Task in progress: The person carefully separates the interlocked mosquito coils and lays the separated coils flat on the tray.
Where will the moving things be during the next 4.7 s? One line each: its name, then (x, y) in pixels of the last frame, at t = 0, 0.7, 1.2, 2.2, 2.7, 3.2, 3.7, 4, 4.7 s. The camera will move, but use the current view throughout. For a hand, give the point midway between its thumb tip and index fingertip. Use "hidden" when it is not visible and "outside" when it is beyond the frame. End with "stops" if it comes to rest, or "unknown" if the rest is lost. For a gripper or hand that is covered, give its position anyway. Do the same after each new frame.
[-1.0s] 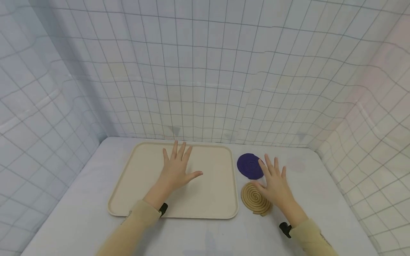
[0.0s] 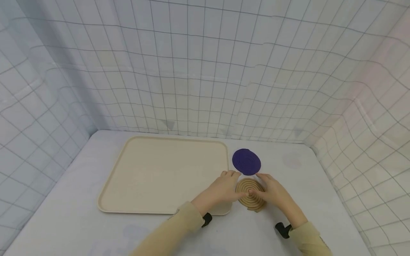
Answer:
tan spiral mosquito coil: (250, 194) (250, 194) (251, 194) (245, 184) (226, 176) (222, 172) (221, 177) (223, 185) (219, 181)
tan spiral mosquito coil: (250, 195) (251, 194) (252, 194) (245, 185) (227, 177) (223, 173) (222, 178) (224, 186) (220, 182)
left hand: (236, 183) (233, 189) (232, 190) (233, 183) (215, 170) (211, 166) (214, 172) (216, 177) (211, 178)
right hand: (246, 182) (249, 189) (252, 186) (249, 174) (233, 182) (221, 186) (228, 180) (228, 179) (225, 182)

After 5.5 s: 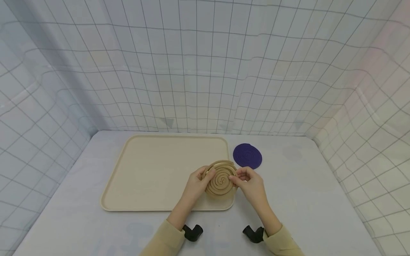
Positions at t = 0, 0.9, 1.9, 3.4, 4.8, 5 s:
tan spiral mosquito coil: (221, 178) (220, 178) (219, 176) (215, 179) (216, 188) (215, 184)
tan spiral mosquito coil: (222, 178) (221, 177) (221, 176) (216, 179) (217, 187) (216, 182)
left hand: (210, 169) (212, 174) (210, 173) (206, 177) stops
right hand: (225, 176) (225, 175) (224, 175) (218, 175) (214, 179) (215, 176)

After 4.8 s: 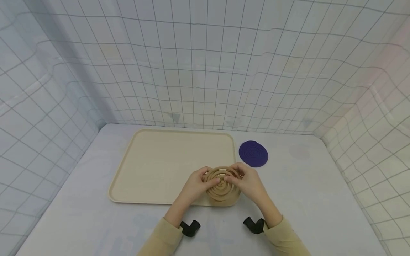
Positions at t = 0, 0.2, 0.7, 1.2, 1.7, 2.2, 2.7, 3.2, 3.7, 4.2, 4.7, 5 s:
tan spiral mosquito coil: (222, 184) (221, 180) (220, 184) (220, 194) (217, 179) (218, 195) (214, 193) (216, 192) (214, 185) (210, 189) (200, 182) (194, 180)
tan spiral mosquito coil: (223, 183) (222, 179) (222, 182) (221, 192) (221, 177) (221, 194) (218, 192) (220, 191) (219, 183) (221, 187) (220, 179) (221, 177)
left hand: (213, 178) (212, 175) (212, 176) (209, 178) (202, 169) (211, 182) (209, 187) (209, 185) (203, 178) (198, 182) (188, 175) (182, 175)
right hand: (220, 175) (221, 172) (220, 175) (214, 181) (221, 176) (218, 188) (218, 187) (221, 185) (222, 186) (225, 189) (221, 184) (222, 183)

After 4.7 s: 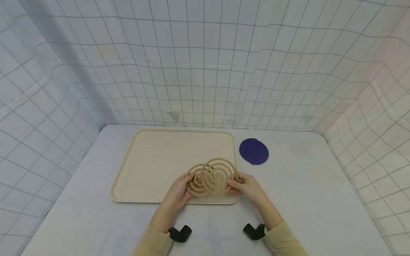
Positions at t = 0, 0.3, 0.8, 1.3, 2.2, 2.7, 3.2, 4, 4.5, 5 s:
tan spiral mosquito coil: (201, 180) (195, 179) (185, 182) (183, 183) stops
tan spiral mosquito coil: (220, 176) (221, 174) (221, 176) (221, 178) (218, 185) (221, 184) (218, 183) stops
left hand: (188, 173) (182, 174) (171, 176) (167, 179) (166, 183) (166, 182) (171, 167) (237, 149) stops
right hand: (221, 182) (222, 181) (223, 180) (222, 181) (225, 183) (224, 183) (238, 168) (261, 150) stops

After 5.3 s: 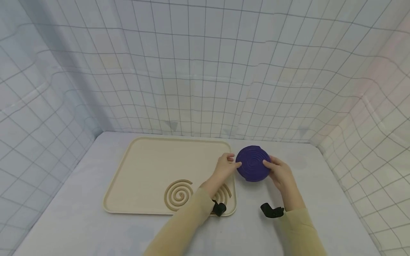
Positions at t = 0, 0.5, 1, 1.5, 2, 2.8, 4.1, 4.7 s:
purple interlocked mosquito coils: (253, 164) (236, 172) (216, 181) (215, 188) (212, 198) (212, 188) (214, 201) (214, 200)
left hand: (231, 160) (223, 172) (205, 176) (204, 181) (203, 189) (199, 182) (205, 191) (201, 188)
right hand: (258, 158) (241, 168) (224, 179) (224, 179) (219, 192) stops

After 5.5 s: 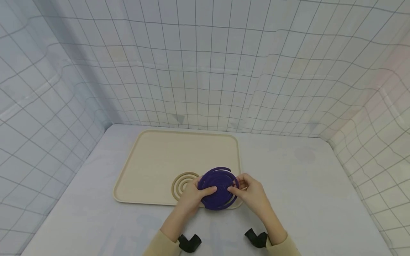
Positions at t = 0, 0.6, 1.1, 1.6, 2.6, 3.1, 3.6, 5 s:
purple interlocked mosquito coils: (218, 188) (220, 192) (219, 187) (220, 195) (219, 195) (220, 199) (220, 197) (218, 205)
right hand: (224, 186) (222, 182) (222, 180) (218, 182) (218, 185) (216, 185) (218, 184) (212, 191)

